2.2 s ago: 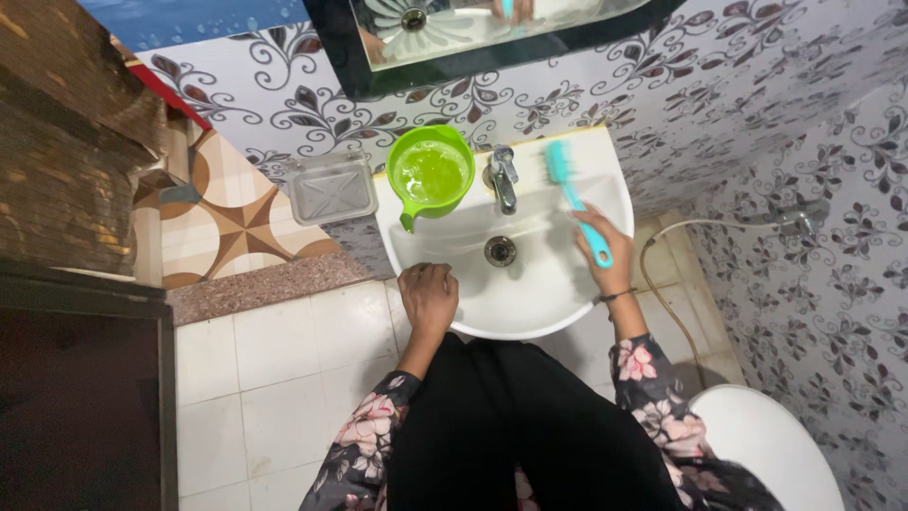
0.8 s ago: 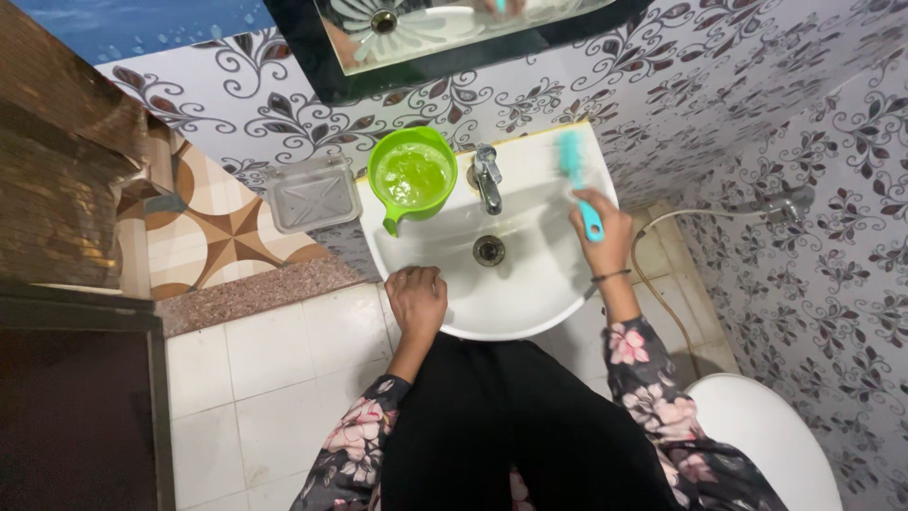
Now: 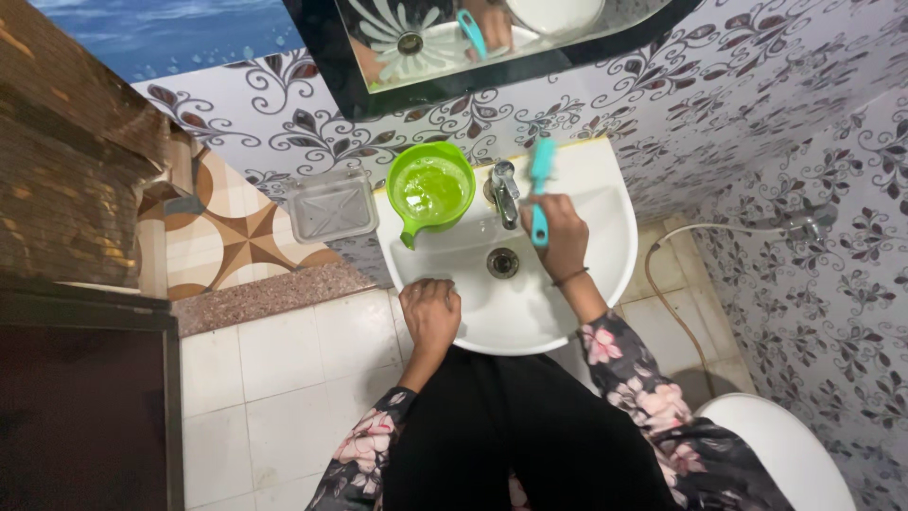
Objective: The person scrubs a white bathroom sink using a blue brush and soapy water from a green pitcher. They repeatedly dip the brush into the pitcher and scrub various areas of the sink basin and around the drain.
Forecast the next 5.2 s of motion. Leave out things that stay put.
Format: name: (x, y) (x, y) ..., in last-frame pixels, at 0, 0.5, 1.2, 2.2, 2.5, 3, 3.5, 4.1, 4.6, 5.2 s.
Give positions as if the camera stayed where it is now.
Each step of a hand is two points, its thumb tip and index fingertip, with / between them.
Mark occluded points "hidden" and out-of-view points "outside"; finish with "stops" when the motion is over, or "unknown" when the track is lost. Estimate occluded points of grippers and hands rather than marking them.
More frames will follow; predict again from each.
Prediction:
turquoise scrub brush: (539, 193) (575, 216) (589, 244) (555, 261) (549, 250) (584, 230) (606, 231) (567, 241) (576, 232) (573, 241)
right hand: (527, 210)/(534, 200) (573, 243)/(572, 228) (585, 267)/(587, 251) (578, 266)/(567, 256) (572, 240)/(566, 239) (612, 220)/(599, 223) (631, 219)/(618, 225) (589, 232)/(582, 232) (598, 228)/(588, 225) (598, 229)/(590, 228)

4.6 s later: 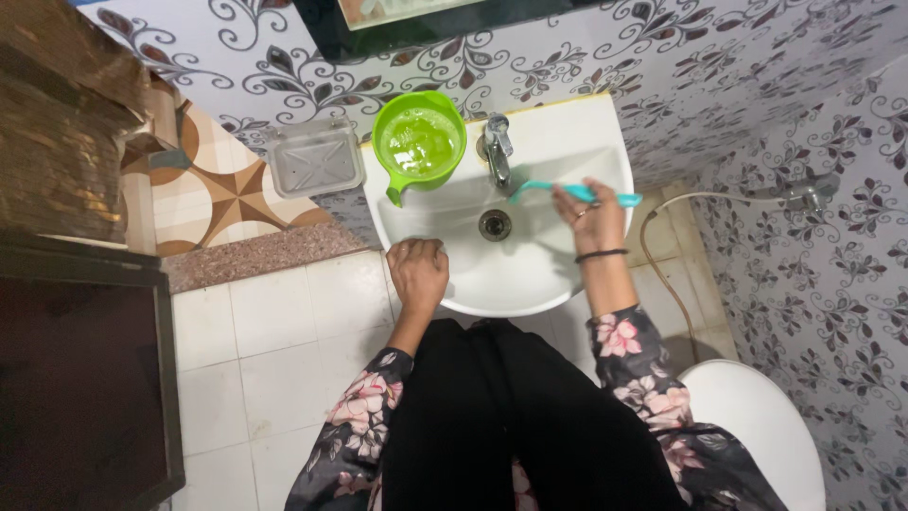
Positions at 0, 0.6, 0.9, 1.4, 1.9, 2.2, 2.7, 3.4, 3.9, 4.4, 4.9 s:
turquoise scrub brush: (573, 190) (570, 200) (563, 195) (567, 193) (553, 204) (648, 182) (668, 167) (531, 197) (531, 226) (449, 159) (447, 151)
left hand: (439, 251)/(438, 246) (441, 250)/(440, 247) (439, 250)/(440, 246) (439, 251)/(440, 248) (441, 250)/(442, 248) (439, 250)/(440, 246) (444, 249)/(443, 246) (435, 251)/(402, 229) (427, 244)/(390, 226) (427, 239)/(390, 220) (427, 241)/(393, 219)
right hand: (596, 185)/(586, 182) (597, 187)/(588, 187) (590, 182)/(581, 183) (596, 174)/(589, 178) (582, 189)/(575, 195) (674, 172)/(665, 174) (702, 161)/(688, 163) (567, 182)/(554, 186) (549, 215)/(542, 218) (468, 186)/(450, 173) (472, 186)/(458, 172)

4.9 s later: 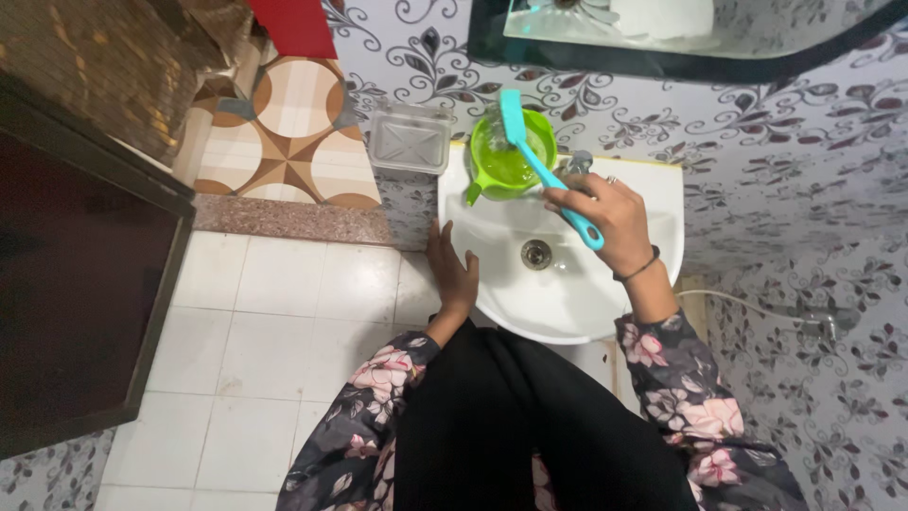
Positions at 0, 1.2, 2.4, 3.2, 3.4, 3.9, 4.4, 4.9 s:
turquoise scrub brush: (545, 173) (531, 277) (533, 255) (557, 265) (561, 261) (576, 264) (566, 243) (556, 252)
right hand: (556, 211)/(549, 195) (544, 315)/(532, 299) (565, 291)/(550, 281) (574, 298)/(564, 282) (579, 291)/(570, 276) (589, 294)/(588, 279) (560, 279)/(568, 266) (552, 287)/(559, 271)

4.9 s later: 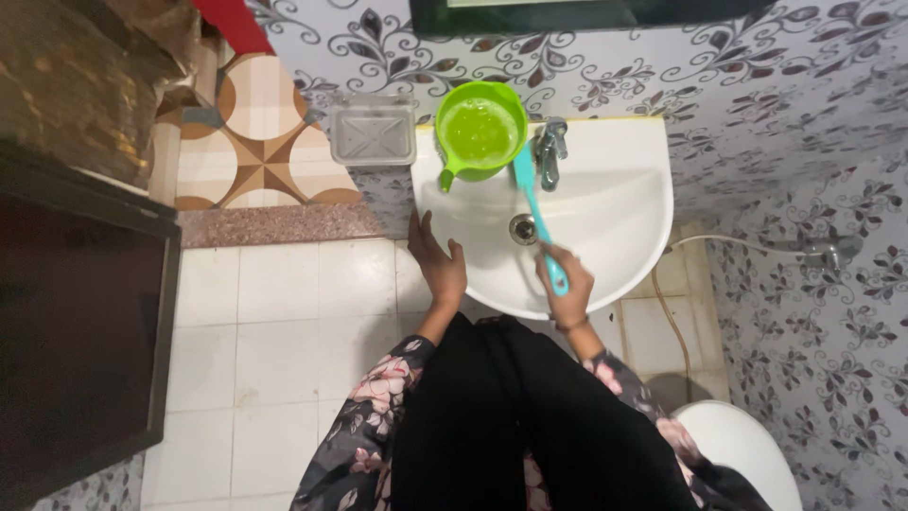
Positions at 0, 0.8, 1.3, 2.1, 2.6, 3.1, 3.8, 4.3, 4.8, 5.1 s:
turquoise scrub brush: (539, 221) (544, 237) (505, 225) (548, 216) (612, 219) (610, 224) (500, 232) (512, 239) (586, 240) (492, 233)
right hand: (538, 258)/(544, 241) (546, 258)/(546, 242) (536, 260)/(523, 242) (575, 238)/(568, 225) (625, 234)/(624, 222) (630, 226)/(628, 221) (535, 244)/(528, 234) (535, 252)/(529, 242) (568, 261)/(570, 246) (525, 253)/(517, 242)

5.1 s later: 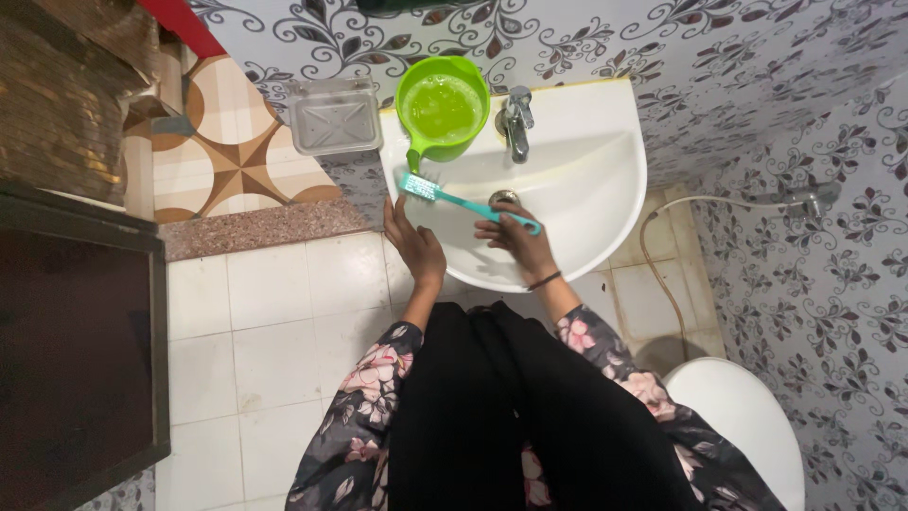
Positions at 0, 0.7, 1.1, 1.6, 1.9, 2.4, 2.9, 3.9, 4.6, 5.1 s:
turquoise scrub brush: (470, 206) (531, 207) (509, 218) (520, 226) (510, 224) (514, 240) (526, 260) (601, 257) (600, 241) (530, 261)
left hand: (422, 232)/(401, 198) (422, 232)/(399, 198) (461, 210)/(416, 185) (442, 162)/(413, 126) (446, 165)/(401, 125) (447, 210)/(439, 188) (441, 215)/(438, 193) (439, 218)/(437, 198) (436, 220)/(434, 200) (406, 218)/(388, 204)
right hand: (504, 221)/(496, 212) (541, 212)/(538, 202) (527, 222)/(522, 214) (538, 231)/(534, 224) (521, 239)/(523, 228) (541, 244)/(533, 235) (561, 256)/(548, 251) (601, 276)/(603, 261) (593, 257)/(600, 245) (545, 271)/(546, 259)

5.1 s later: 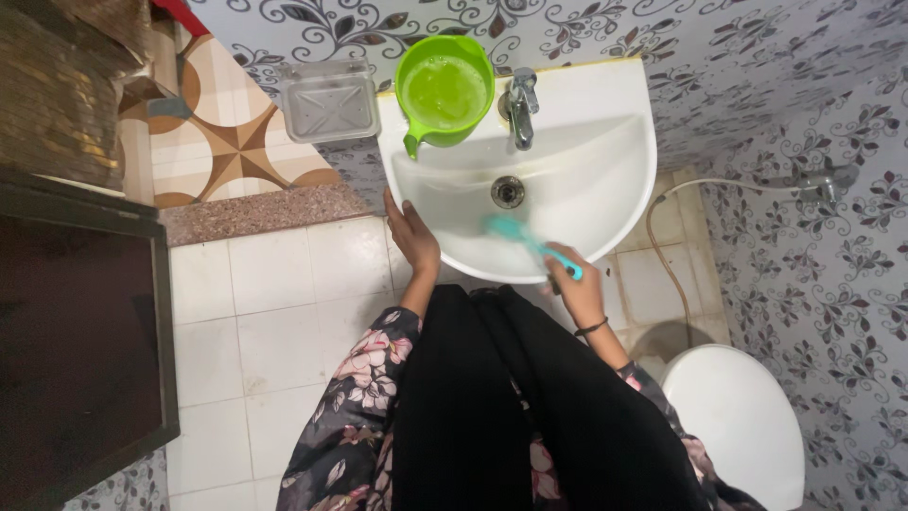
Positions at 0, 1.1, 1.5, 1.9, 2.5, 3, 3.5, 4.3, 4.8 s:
turquoise scrub brush: (536, 247) (539, 246) (523, 251) (536, 242) (576, 220) (533, 206) (562, 193) (493, 230) (496, 243)
right hand: (551, 258)/(552, 244) (528, 261)/(546, 251) (542, 252)/(545, 249) (535, 257)/(547, 250) (560, 242)/(572, 229) (524, 228)/(529, 215) (543, 220)/(548, 201) (511, 245)/(508, 231) (518, 259)/(513, 248)

